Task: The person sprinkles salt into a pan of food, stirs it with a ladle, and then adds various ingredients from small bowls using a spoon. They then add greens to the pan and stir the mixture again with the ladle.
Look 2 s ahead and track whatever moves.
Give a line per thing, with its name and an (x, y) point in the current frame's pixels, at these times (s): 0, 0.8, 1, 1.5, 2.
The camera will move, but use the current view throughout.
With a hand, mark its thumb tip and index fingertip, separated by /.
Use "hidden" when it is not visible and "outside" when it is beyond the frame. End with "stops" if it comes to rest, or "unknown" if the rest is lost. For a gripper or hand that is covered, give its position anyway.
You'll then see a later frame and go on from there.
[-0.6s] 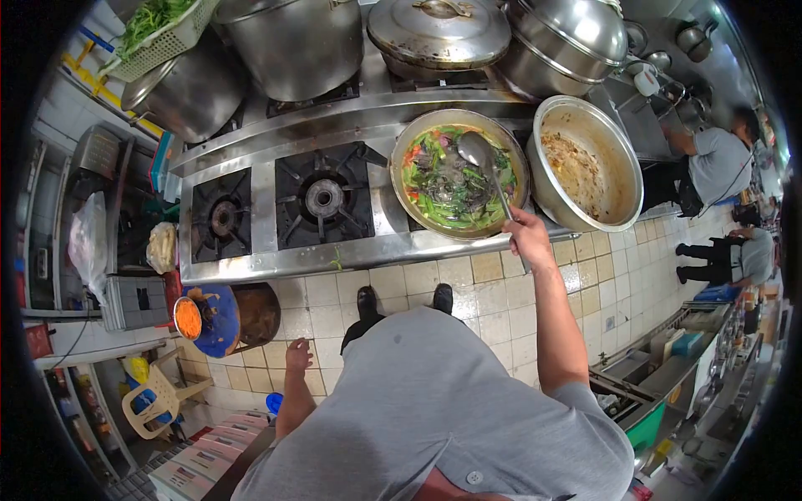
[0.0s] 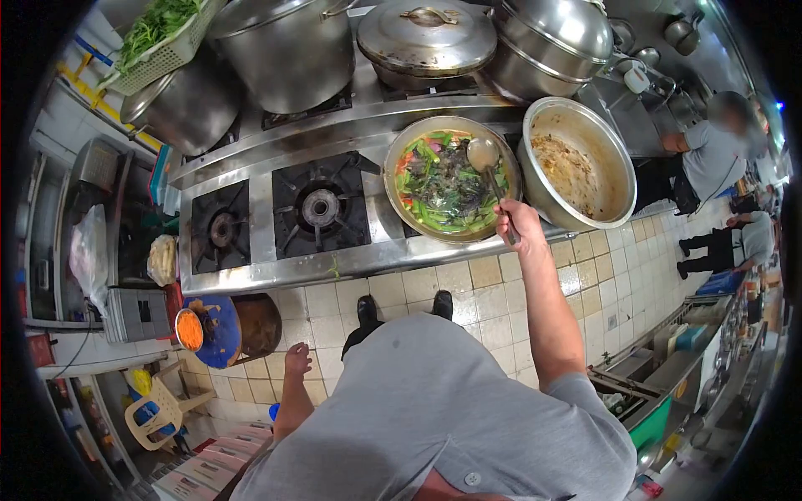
long-handled metal ladle: (496, 189) (444, 210) (456, 218) (535, 234) (552, 241)
left hand: (306, 346)/(305, 344) (307, 345)/(307, 344) (304, 332)/(303, 332) (305, 339)/(308, 341) (312, 316)/(313, 314)
right hand: (502, 201)/(497, 199) (483, 243)/(466, 221) (494, 247)/(477, 229) (565, 279)/(556, 255) (570, 288)/(564, 265)

